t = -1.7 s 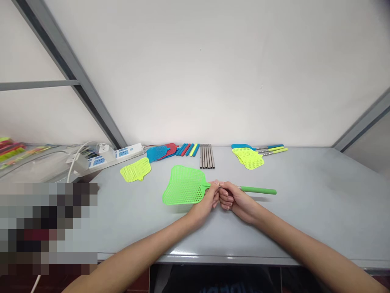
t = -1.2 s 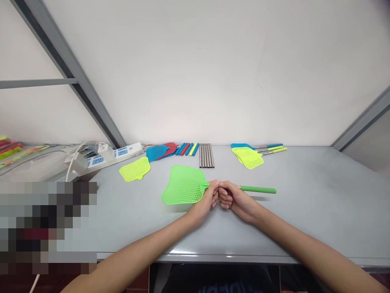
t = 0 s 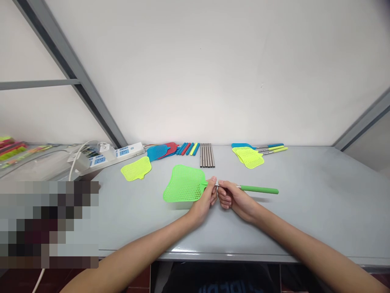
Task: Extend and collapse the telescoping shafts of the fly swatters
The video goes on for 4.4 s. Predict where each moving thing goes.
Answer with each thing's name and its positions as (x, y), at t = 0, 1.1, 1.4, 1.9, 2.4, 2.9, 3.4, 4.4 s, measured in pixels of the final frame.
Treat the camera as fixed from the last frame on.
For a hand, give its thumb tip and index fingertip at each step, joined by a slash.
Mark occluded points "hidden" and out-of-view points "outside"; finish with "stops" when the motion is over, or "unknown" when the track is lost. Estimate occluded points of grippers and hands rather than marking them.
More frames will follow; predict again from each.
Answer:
left hand: (215, 179)/(214, 194) (217, 181)/(214, 197) (215, 179)/(212, 195) (213, 178)/(211, 192) (214, 178)/(212, 194) (207, 175)/(207, 190) (210, 176)/(207, 194) (213, 177)/(212, 197)
right hand: (220, 182)/(226, 195) (220, 182)/(228, 194) (220, 182)/(228, 191) (222, 181)/(231, 190) (224, 181)/(234, 191) (222, 182)/(231, 192) stops

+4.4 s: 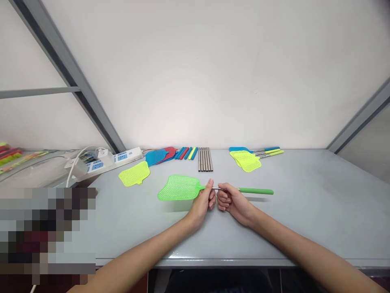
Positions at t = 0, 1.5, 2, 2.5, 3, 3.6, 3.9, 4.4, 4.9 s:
left hand: (212, 181)/(211, 201) (215, 187)/(211, 201) (215, 186)/(211, 201) (216, 182)/(213, 200) (216, 181)/(220, 200) (213, 180)/(215, 201) (213, 180)/(215, 201) (211, 179)/(210, 196) (213, 181)/(213, 199)

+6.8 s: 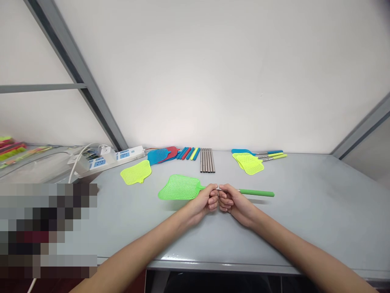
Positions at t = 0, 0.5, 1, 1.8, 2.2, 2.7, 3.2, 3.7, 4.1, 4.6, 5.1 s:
green telescoping fly swatter: (218, 189) (218, 185) (219, 184) (212, 191) (212, 188) (213, 185) (214, 181) (213, 184) (205, 191) (202, 189) (201, 186)
left hand: (218, 184)/(213, 196) (214, 182)/(207, 190) (212, 179)/(205, 190) (220, 188)/(215, 201) (222, 185)/(214, 197) (219, 181)/(210, 191) (213, 178)/(205, 187) (214, 179)/(208, 193) (219, 187)/(217, 205) (218, 185)/(220, 203) (217, 183)/(215, 196)
right hand: (221, 186)/(227, 198) (223, 183)/(229, 195) (228, 181)/(235, 193) (222, 189)/(229, 202) (222, 186)/(231, 199) (226, 182)/(235, 194) (231, 179)/(240, 191) (229, 183)/(238, 194) (222, 188)/(231, 203) (222, 187)/(232, 200) (225, 185)/(235, 196)

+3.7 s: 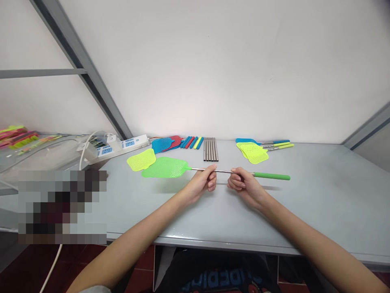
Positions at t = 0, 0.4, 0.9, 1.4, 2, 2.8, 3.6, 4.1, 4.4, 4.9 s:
green telescoping fly swatter: (216, 171) (209, 177) (205, 175) (204, 172) (205, 171) (205, 168) (218, 165) (214, 170) (210, 171) (211, 173)
left hand: (218, 166)/(211, 179) (222, 173)/(220, 190) (221, 172)/(223, 189) (220, 169)/(218, 182) (218, 169)/(211, 177) (215, 167)/(208, 174) (200, 157)/(208, 172) (216, 167)/(218, 181) (221, 170)/(219, 184) (223, 180)/(227, 185)
right hand: (232, 170)/(241, 181) (225, 174)/(234, 189) (225, 174)/(235, 186) (228, 172)/(238, 183) (229, 170)/(240, 180) (231, 168)/(241, 180) (239, 165)/(249, 176) (235, 167)/(243, 181) (230, 169)/(235, 183) (229, 170)/(232, 184)

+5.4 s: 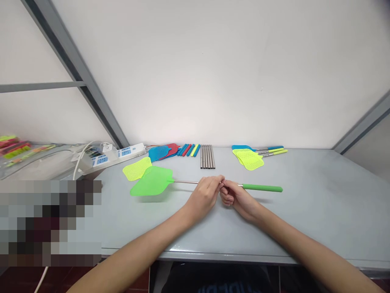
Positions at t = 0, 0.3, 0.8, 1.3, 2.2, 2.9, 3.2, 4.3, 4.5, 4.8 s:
green telescoping fly swatter: (206, 184) (211, 179) (209, 181) (212, 177) (214, 174) (208, 177) (211, 182) (205, 185) (203, 185) (202, 178)
left hand: (220, 187)/(226, 180) (221, 184)/(222, 180) (217, 184)/(218, 188) (218, 180)/(217, 185) (216, 176)/(213, 181) (212, 179)/(209, 180) (216, 186)/(210, 187) (217, 186)/(219, 190) (215, 186)/(218, 189) (216, 181)/(218, 183)
right hand: (224, 181)/(229, 194) (226, 179)/(232, 191) (225, 180)/(231, 191) (225, 178)/(233, 189) (227, 177)/(236, 188) (226, 178)/(235, 191) (224, 182)/(230, 197) (224, 180)/(235, 195) (224, 180)/(234, 196) (225, 177)/(232, 189)

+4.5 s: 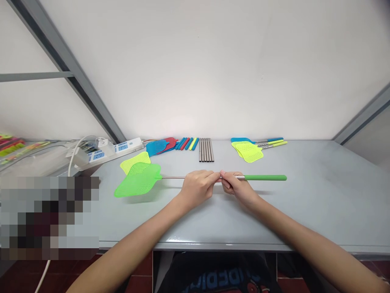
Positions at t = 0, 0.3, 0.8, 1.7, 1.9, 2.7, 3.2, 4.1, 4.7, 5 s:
green telescoping fly swatter: (201, 177) (200, 171) (202, 167) (203, 166) (203, 165) (204, 165) (205, 164) stops
left hand: (213, 178)/(216, 181) (214, 174)/(216, 176) (216, 171)/(215, 172) (213, 171)/(205, 170) (212, 170)/(204, 170) (208, 166)/(201, 169) (206, 166)/(200, 168) (204, 164)/(197, 167) (200, 162)/(193, 166) (198, 161)/(191, 165)
right hand: (222, 172)/(233, 187) (223, 170)/(230, 181) (225, 170)/(232, 177) (225, 168)/(232, 176) (225, 168)/(232, 176) (228, 166)/(235, 175) (229, 166)/(235, 175) (229, 166)/(236, 174) (230, 165)/(239, 173) (231, 165)/(240, 173)

